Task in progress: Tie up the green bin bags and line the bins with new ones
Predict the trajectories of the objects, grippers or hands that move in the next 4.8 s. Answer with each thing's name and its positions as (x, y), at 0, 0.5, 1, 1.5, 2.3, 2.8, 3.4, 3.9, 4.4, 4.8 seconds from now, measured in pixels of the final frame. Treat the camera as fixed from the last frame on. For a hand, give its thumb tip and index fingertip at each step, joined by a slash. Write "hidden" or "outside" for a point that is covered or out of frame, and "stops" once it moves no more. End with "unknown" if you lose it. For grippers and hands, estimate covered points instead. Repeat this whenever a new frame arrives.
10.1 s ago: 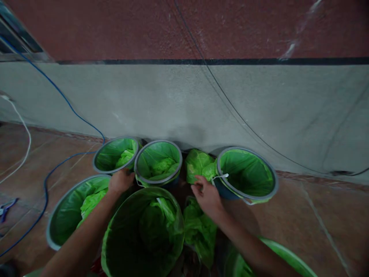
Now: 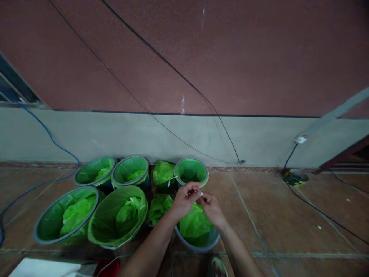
green bin bag with white drawstring: (195, 222) (196, 218) (198, 221) (196, 221) (206, 222) (204, 219) (200, 218) stops
left hand: (199, 192)/(200, 185) (198, 196)/(199, 204) (208, 212)/(210, 214) (200, 197)/(200, 205) (204, 199)/(209, 200) (199, 196)/(202, 200) (200, 191)/(200, 197) (212, 204)/(208, 206) (205, 196)/(204, 200) (205, 196)/(203, 199)
right hand: (196, 197)/(195, 202) (209, 182)/(209, 180) (206, 185)/(203, 180) (205, 205)/(204, 211) (205, 202)/(200, 198) (216, 196)/(212, 199) (214, 191)/(214, 200) (208, 191)/(208, 200) (204, 201)/(203, 205) (204, 201)/(205, 206)

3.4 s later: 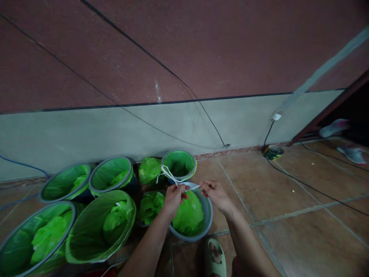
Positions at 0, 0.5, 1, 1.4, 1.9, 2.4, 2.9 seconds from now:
left hand: (186, 185)/(187, 190) (199, 196)/(196, 199) (191, 189)/(191, 194) (191, 189)/(190, 192) (188, 192)/(188, 192) (190, 189)/(191, 188) (193, 188)/(191, 187)
right hand: (200, 182)/(202, 191) (192, 185)/(194, 193) (190, 195)/(190, 199) (191, 195)/(192, 199) (193, 203)/(196, 209) (192, 189)/(190, 195) (192, 189)/(190, 193)

